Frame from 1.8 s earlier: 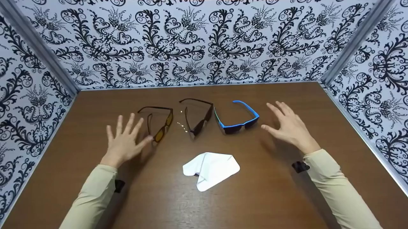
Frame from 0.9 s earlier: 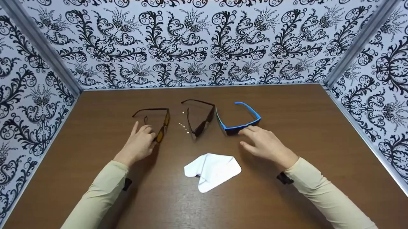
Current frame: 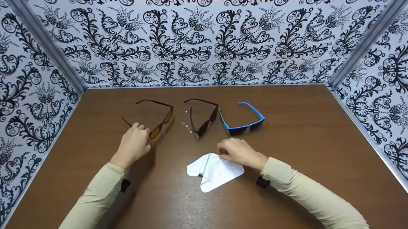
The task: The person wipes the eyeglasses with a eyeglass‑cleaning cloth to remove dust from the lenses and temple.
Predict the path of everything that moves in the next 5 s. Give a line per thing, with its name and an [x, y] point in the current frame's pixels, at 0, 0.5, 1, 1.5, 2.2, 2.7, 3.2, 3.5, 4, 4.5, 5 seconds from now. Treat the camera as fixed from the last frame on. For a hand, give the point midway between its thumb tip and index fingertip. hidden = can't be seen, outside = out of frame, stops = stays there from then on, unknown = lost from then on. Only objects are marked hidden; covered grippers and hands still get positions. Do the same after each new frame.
dark-framed glasses with amber lenses: [162, 123] [172, 117] [194, 114] [216, 109] [215, 109] [216, 110] [219, 109] [219, 110] [222, 112] [221, 117] [222, 117]
white cleaning cloth: [215, 170] [221, 142] [221, 133] [220, 127] [219, 120] [218, 127] [217, 128] [225, 124] [222, 132] [229, 141] [224, 147]
left hand: [147, 141] [159, 136] [184, 135] [204, 133] [207, 135] [208, 137] [211, 135] [212, 137] [213, 137] [209, 141] [208, 139]
right hand: [221, 157] [224, 134] [225, 124] [220, 116] [215, 120] [218, 132] [217, 131] [223, 131] [217, 132] [220, 132] [216, 138]

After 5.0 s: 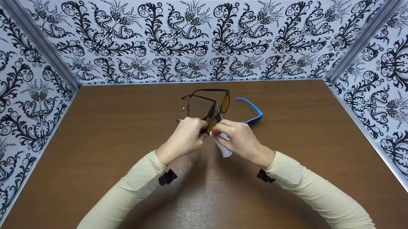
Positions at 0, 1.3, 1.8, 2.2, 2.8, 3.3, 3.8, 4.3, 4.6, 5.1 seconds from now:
dark-framed glasses with amber lenses: [220, 114] [220, 118] [219, 117] [221, 119] [220, 121] [219, 124] [225, 129] stops
white cleaning cloth: [222, 144] [226, 139] [222, 143] [224, 140] [227, 141] [228, 134] [240, 128] [229, 135] [231, 138] [234, 134]
left hand: [206, 136] [207, 143] [205, 141] [206, 143] [207, 144] [203, 147] [207, 150] stops
right hand: [214, 135] [218, 130] [215, 137] [216, 134] [221, 136] [235, 123] [241, 111] [228, 126] [231, 127] [234, 123]

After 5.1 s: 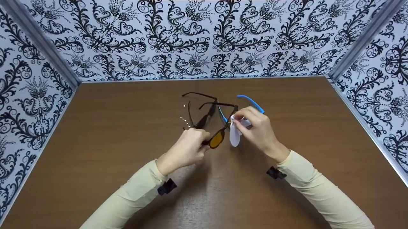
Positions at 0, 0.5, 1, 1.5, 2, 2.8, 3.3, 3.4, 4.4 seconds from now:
dark-framed glasses with amber lenses: [225, 127] [225, 130] [226, 128] [226, 132] [225, 129] [227, 129] [228, 133] [228, 133] [224, 111]
white cleaning cloth: [236, 132] [236, 138] [233, 139] [239, 135] [229, 143] [231, 142] [239, 138] [238, 138] [225, 146]
left hand: [207, 148] [205, 151] [208, 149] [205, 152] [207, 150] [209, 150] [208, 154] [208, 154] [215, 137]
right hand: [235, 121] [238, 125] [233, 128] [242, 120] [232, 133] [234, 132] [240, 126] [239, 128] [233, 134]

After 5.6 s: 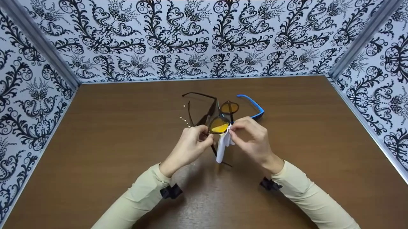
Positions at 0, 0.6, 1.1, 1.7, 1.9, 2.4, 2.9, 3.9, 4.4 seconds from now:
dark-framed glasses with amber lenses: [224, 117] [232, 124] [233, 123] [228, 125] [229, 125] [233, 123] [230, 125] [232, 125] [234, 126]
white cleaning cloth: [224, 144] [222, 146] [223, 150] [218, 140] [217, 148] [224, 143] [219, 153] [219, 150] [222, 147]
left hand: [214, 139] [214, 146] [216, 147] [212, 144] [213, 145] [216, 146] stops
right hand: [232, 132] [227, 134] [223, 133] [218, 138] [216, 141] [224, 130] [217, 140] [220, 138] [221, 136]

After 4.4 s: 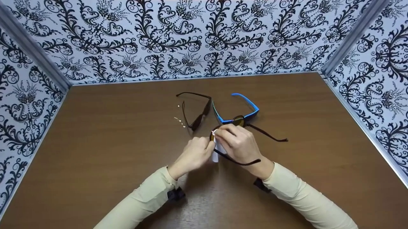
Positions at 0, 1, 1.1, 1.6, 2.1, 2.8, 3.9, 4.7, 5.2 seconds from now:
white cleaning cloth: [218, 148] [215, 153] [214, 154] [215, 151] [217, 151] [216, 153] [217, 152] [216, 151] [214, 159]

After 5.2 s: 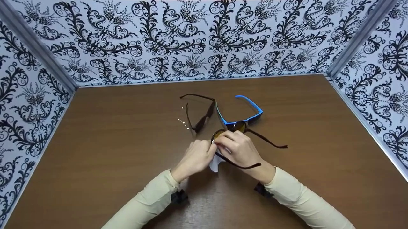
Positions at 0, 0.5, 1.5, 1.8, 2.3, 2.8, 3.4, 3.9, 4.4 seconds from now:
dark-framed glasses with amber lenses: [231, 130] [230, 131] [226, 129] [228, 128] [229, 127] [229, 126] [230, 125] [229, 119] [229, 119]
white cleaning cloth: [217, 161] [218, 154] [232, 137] [232, 136] [231, 139] [234, 132] [236, 133] [236, 124] [238, 124]
left hand: [213, 151] [213, 151] [208, 148] [211, 150] [211, 150] [212, 150] [213, 148] [215, 142] [214, 141]
right hand: [217, 146] [220, 141] [241, 126] [238, 125] [239, 127] [242, 120] [243, 123] [242, 111] [245, 112]

